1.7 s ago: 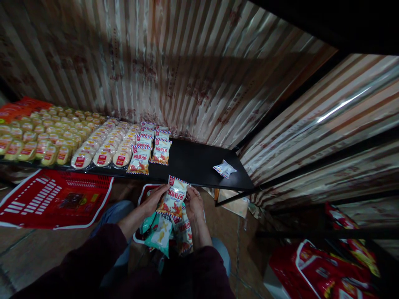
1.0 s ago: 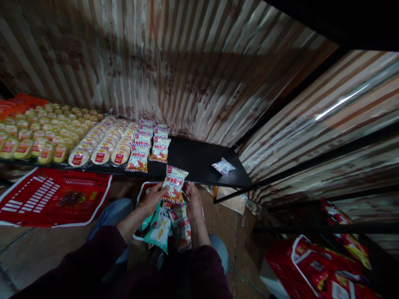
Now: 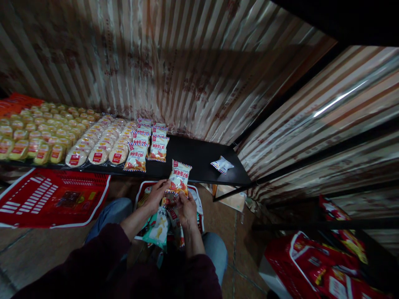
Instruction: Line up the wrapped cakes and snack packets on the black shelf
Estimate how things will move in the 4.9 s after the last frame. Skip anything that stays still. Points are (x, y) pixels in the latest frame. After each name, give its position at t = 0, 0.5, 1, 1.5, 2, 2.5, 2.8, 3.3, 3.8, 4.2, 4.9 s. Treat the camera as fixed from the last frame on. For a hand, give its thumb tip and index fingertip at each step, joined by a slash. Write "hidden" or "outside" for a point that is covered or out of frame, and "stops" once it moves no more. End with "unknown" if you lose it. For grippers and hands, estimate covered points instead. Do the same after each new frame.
white and orange snack packet with striped edges: (179, 179) (179, 180) (180, 178) (171, 180) (173, 187) (174, 188) (174, 189) (165, 180) (170, 177) (178, 176) (165, 169)
left hand: (172, 183)/(171, 182) (176, 189)/(173, 186) (175, 183)/(173, 178) (171, 180)/(169, 178) (172, 186)/(171, 182) (172, 187)/(173, 185) (172, 187)/(173, 186) (164, 179)/(163, 174) (162, 178)/(165, 173) (164, 181)/(165, 178) (160, 176)/(158, 171)
right hand: (180, 191)/(184, 189) (182, 191)/(185, 190) (185, 194)/(186, 184) (170, 208)/(163, 194) (184, 180)/(184, 177) (181, 178)/(179, 179) (183, 177)/(181, 181) (177, 184)/(179, 178) (165, 187)/(173, 178) (178, 184)/(181, 178) (168, 176)/(171, 170)

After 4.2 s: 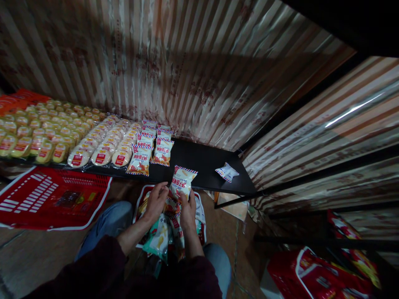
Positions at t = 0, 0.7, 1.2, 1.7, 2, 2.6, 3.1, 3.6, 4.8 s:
white and orange snack packet with striped edges: (182, 183) (169, 175) (167, 172) (167, 165) (167, 163) (165, 160) stops
left hand: (167, 188)/(168, 184) (163, 182)/(161, 177) (160, 179)/(158, 173) (156, 177)/(157, 169) (156, 177)/(159, 167) (157, 176)/(158, 165) (157, 177)/(160, 166) (158, 179)/(164, 165) (157, 179)/(164, 167)
right hand: (182, 192)/(185, 186) (172, 182)/(175, 176) (169, 179)/(171, 175) (169, 172)/(171, 168) (169, 170)/(172, 165) (168, 167)/(170, 163) (167, 168)/(169, 164) (167, 165)/(171, 158) unknown

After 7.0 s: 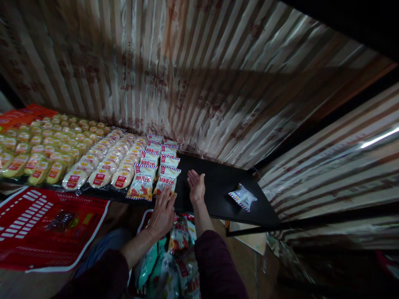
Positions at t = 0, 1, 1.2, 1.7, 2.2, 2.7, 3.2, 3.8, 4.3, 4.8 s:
red basket with white rim, full of snack packets: (175, 252) (175, 252) (175, 252) (175, 252) (172, 254) (174, 258) (180, 268) (179, 268) (179, 264) (178, 265)
left hand: (169, 208)/(177, 195) (157, 277)/(157, 251) outside/(164, 266) (149, 263)/(153, 244) (145, 235)/(146, 223) (150, 232)/(150, 219) (158, 234)/(158, 220) (157, 235)/(160, 221) stops
right hand: (204, 174)/(192, 171) (205, 265)/(204, 251) (201, 266)/(202, 252) (203, 265)/(204, 253) (212, 258)/(212, 248) (213, 267)/(215, 257) (220, 284)/(222, 277) (219, 284)/(222, 277) (218, 281)/(221, 274) (217, 279)/(221, 273)

